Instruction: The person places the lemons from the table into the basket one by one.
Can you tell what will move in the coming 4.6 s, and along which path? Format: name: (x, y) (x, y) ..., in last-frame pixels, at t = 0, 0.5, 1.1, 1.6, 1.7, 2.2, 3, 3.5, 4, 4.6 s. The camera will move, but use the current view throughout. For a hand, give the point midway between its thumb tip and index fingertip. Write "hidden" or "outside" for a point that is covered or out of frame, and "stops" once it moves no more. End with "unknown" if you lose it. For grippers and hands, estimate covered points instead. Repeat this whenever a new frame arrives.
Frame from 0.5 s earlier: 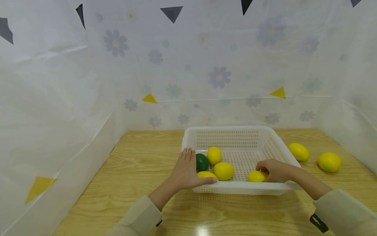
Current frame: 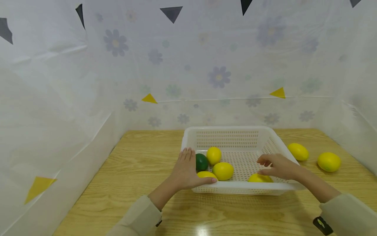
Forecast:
right hand: (259, 169) (264, 153) (281, 143) (295, 140) (296, 140) (293, 142) (297, 149) (297, 150) (296, 151) (294, 149)

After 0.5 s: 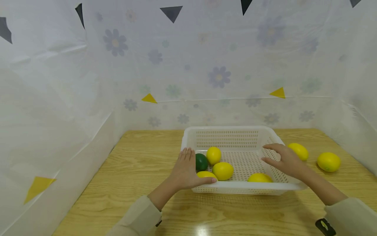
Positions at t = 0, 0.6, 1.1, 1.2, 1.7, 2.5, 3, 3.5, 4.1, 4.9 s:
yellow lemon: (297, 152) (297, 152) (297, 152) (297, 152) (297, 152) (296, 149) (295, 150) (293, 150) (292, 150) (295, 143)
right hand: (264, 153) (281, 143) (295, 140) (295, 140) (293, 142) (297, 149) (297, 150) (296, 151) (293, 149) (297, 143)

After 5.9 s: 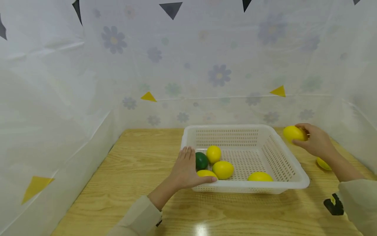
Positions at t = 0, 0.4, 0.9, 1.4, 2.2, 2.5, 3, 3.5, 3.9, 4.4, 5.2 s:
yellow lemon: (295, 134) (288, 133) (277, 137) (269, 140) (259, 151) (256, 156) (257, 162) (260, 166) stops
right hand: (295, 133) (290, 132) (278, 136) (271, 140) (259, 151) (257, 156) (256, 162) (257, 158) (258, 153) (268, 143) (294, 137)

